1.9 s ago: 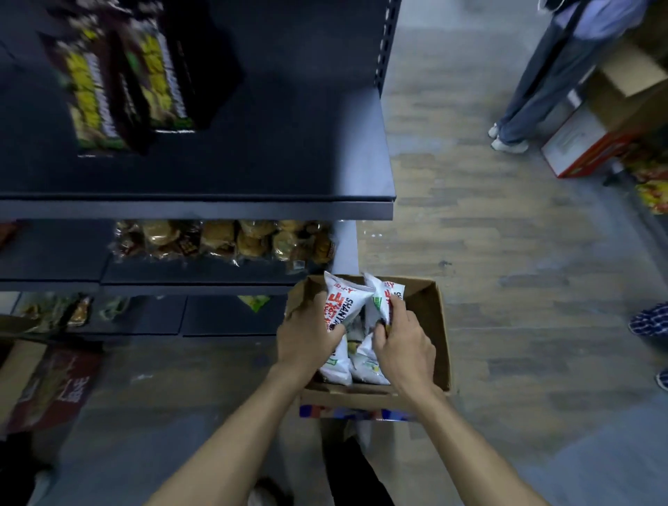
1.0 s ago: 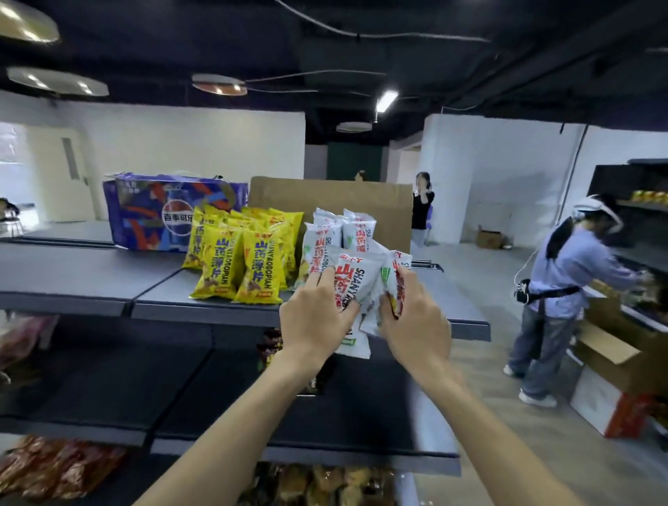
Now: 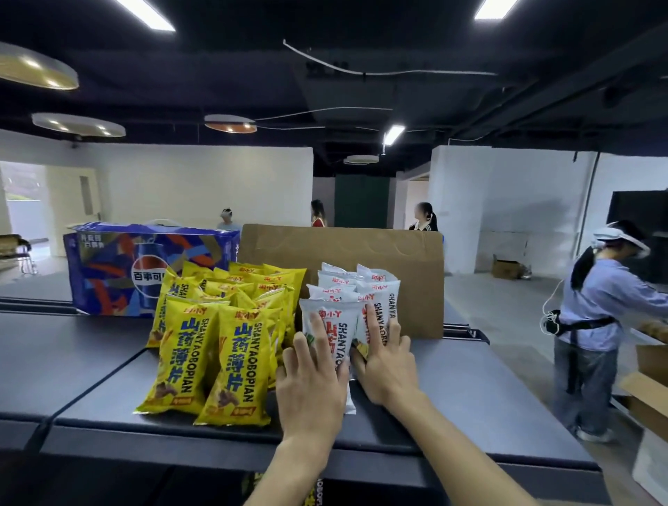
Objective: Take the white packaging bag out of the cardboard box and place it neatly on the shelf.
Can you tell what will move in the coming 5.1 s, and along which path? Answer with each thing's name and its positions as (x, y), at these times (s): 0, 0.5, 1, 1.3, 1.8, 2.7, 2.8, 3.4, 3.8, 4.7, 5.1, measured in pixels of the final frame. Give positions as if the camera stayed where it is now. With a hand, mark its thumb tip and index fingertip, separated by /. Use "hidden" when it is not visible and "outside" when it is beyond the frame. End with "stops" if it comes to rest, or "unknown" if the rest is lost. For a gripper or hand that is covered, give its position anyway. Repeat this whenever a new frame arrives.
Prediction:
white snack bag: (330, 342) (325, 344) (318, 349) (320, 358) stops
white snack bag: (365, 318) (374, 325) (375, 332) (372, 315) stops
left hand: (346, 365)/(309, 320) (343, 367)/(301, 320) (339, 436)/(321, 379) (373, 474)/(361, 420) outside outside outside outside outside outside outside
right hand: (351, 344)/(374, 302) (352, 352)/(379, 309) (363, 388)/(374, 352) (388, 413)/(396, 378) outside outside outside outside outside outside outside

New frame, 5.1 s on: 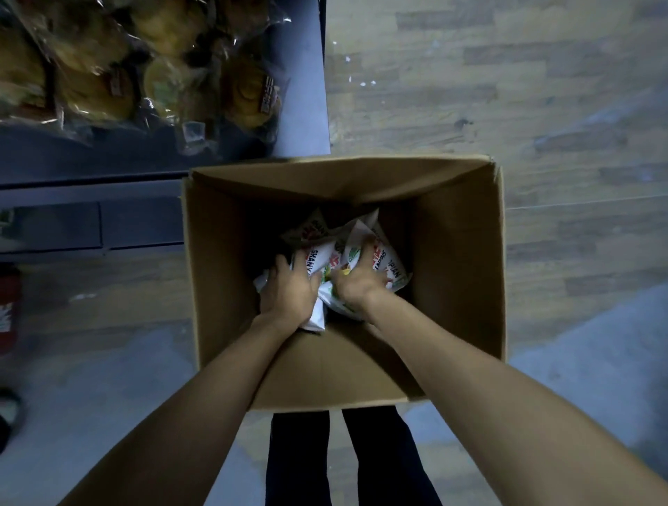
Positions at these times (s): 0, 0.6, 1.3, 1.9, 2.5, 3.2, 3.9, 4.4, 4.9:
white snack bag: (313, 273) (322, 254) (319, 279) hidden hidden hidden hidden hidden hidden
white snack bag: (360, 256) (371, 241) (401, 265) hidden hidden hidden hidden hidden hidden
left hand: (319, 274)/(299, 257) (334, 265)/(307, 246) (338, 301)/(299, 243) unknown
right hand: (332, 268)/(370, 240) (345, 256)/(384, 225) (385, 273)/(435, 212) unknown

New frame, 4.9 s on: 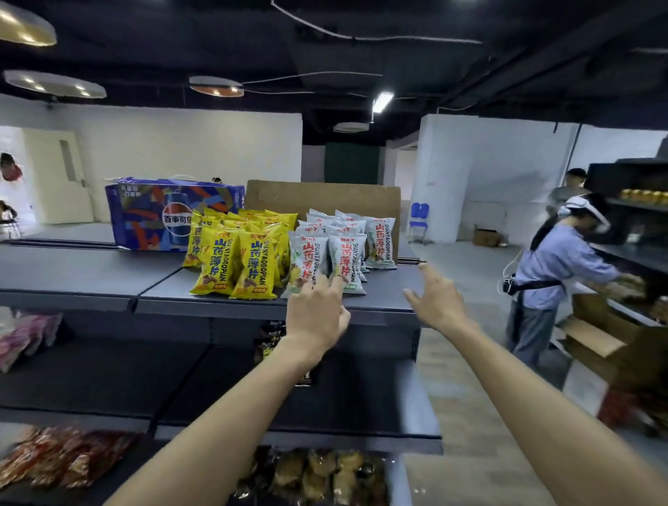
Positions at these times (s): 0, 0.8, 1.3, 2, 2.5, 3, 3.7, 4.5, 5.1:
white snack bag: hidden outside outside outside outside outside outside (387, 286) (356, 263)
white snack bag: hidden outside outside outside outside outside outside (430, 286) (400, 250)
left hand: (341, 302)/(336, 281) (471, 488)/(458, 471) outside outside outside outside outside (396, 308)/(400, 267) (359, 284)/(362, 252)
right hand: (406, 289)/(419, 270) (519, 476)/(528, 464) outside outside outside outside outside (419, 302)/(441, 266) (395, 252)/(408, 231)

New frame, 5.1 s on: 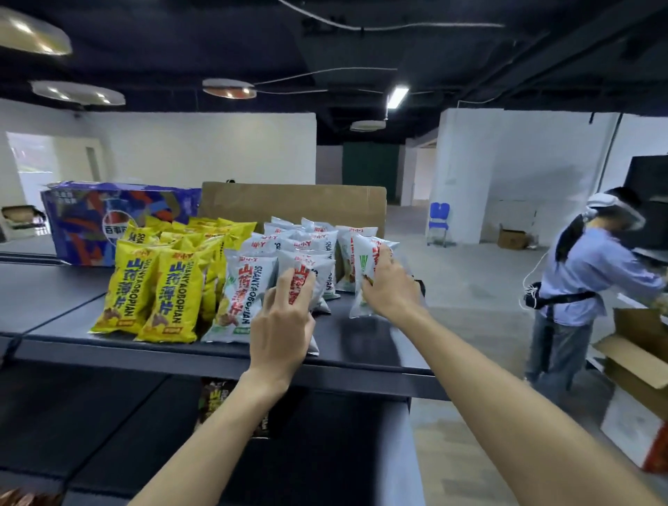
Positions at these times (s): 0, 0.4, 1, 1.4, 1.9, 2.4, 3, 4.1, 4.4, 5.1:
white snack bag: (305, 292) (297, 290) (291, 295) (291, 304) stops
white snack bag: (373, 271) (358, 263) stops
left hand: (305, 322)/(310, 279) (310, 312)/(299, 270) (306, 330)/(295, 285) (309, 353)/(301, 303) (414, 436)/(407, 420) outside outside outside outside outside
right hand: (364, 276)/(383, 246) (347, 270)/(366, 241) (348, 305)/(364, 269) (356, 339)/(360, 298) (438, 404)/(446, 394) outside outside outside outside outside

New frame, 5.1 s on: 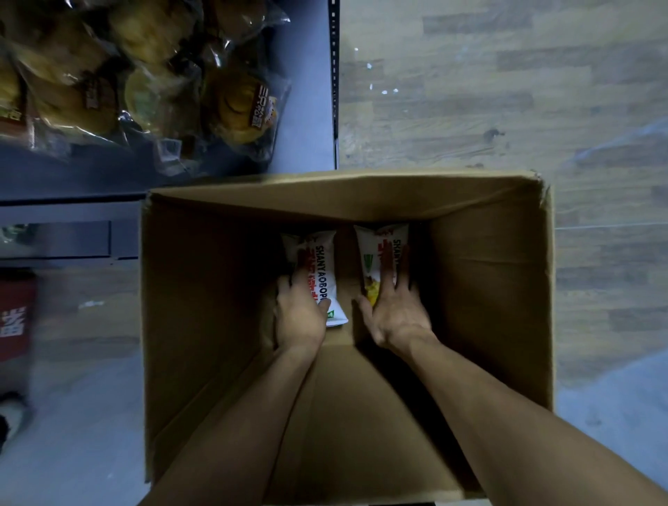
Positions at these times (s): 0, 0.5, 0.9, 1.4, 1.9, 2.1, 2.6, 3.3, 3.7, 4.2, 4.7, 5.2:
white snack bag: (315, 276) (318, 287) (293, 322) hidden hidden hidden hidden hidden hidden hidden hidden hidden
white snack bag: (382, 266) (390, 265) (388, 296) hidden hidden hidden hidden hidden hidden hidden hidden hidden
left hand: (325, 297)/(301, 261) (329, 289)/(301, 268) (307, 329)/(264, 266) unknown
right hand: (365, 287)/(388, 249) (389, 286)/(400, 237) (381, 335)/(413, 256) unknown

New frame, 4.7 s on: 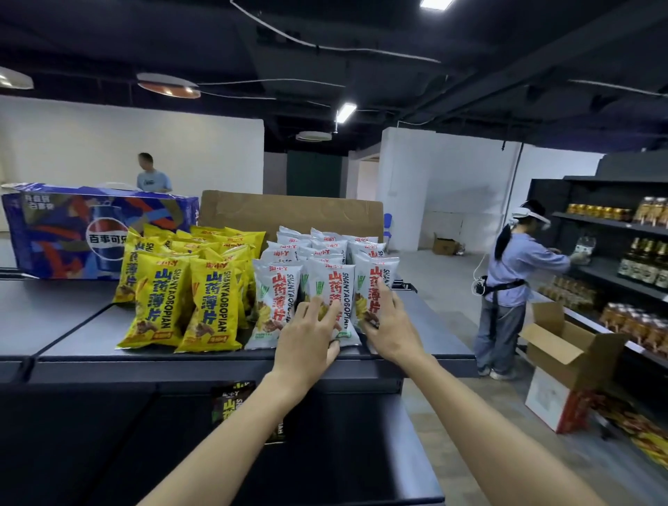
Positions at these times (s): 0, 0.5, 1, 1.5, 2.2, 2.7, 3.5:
white snack bag: (274, 303) (278, 298) (285, 296) (286, 288) (291, 297) (283, 296) (283, 296)
left hand: (337, 345)/(336, 306) (333, 335)/(285, 277) (332, 336)/(280, 270) (335, 328)/(274, 258) (337, 334)/(288, 272) (279, 332)/(291, 291) (145, 298)/(120, 265)
right hand: (358, 319)/(377, 278) (337, 307)/(359, 274) (320, 317)/(348, 273) (338, 282)/(385, 264) (337, 299)/(379, 272) (335, 327)/(378, 289) (292, 330)/(319, 298)

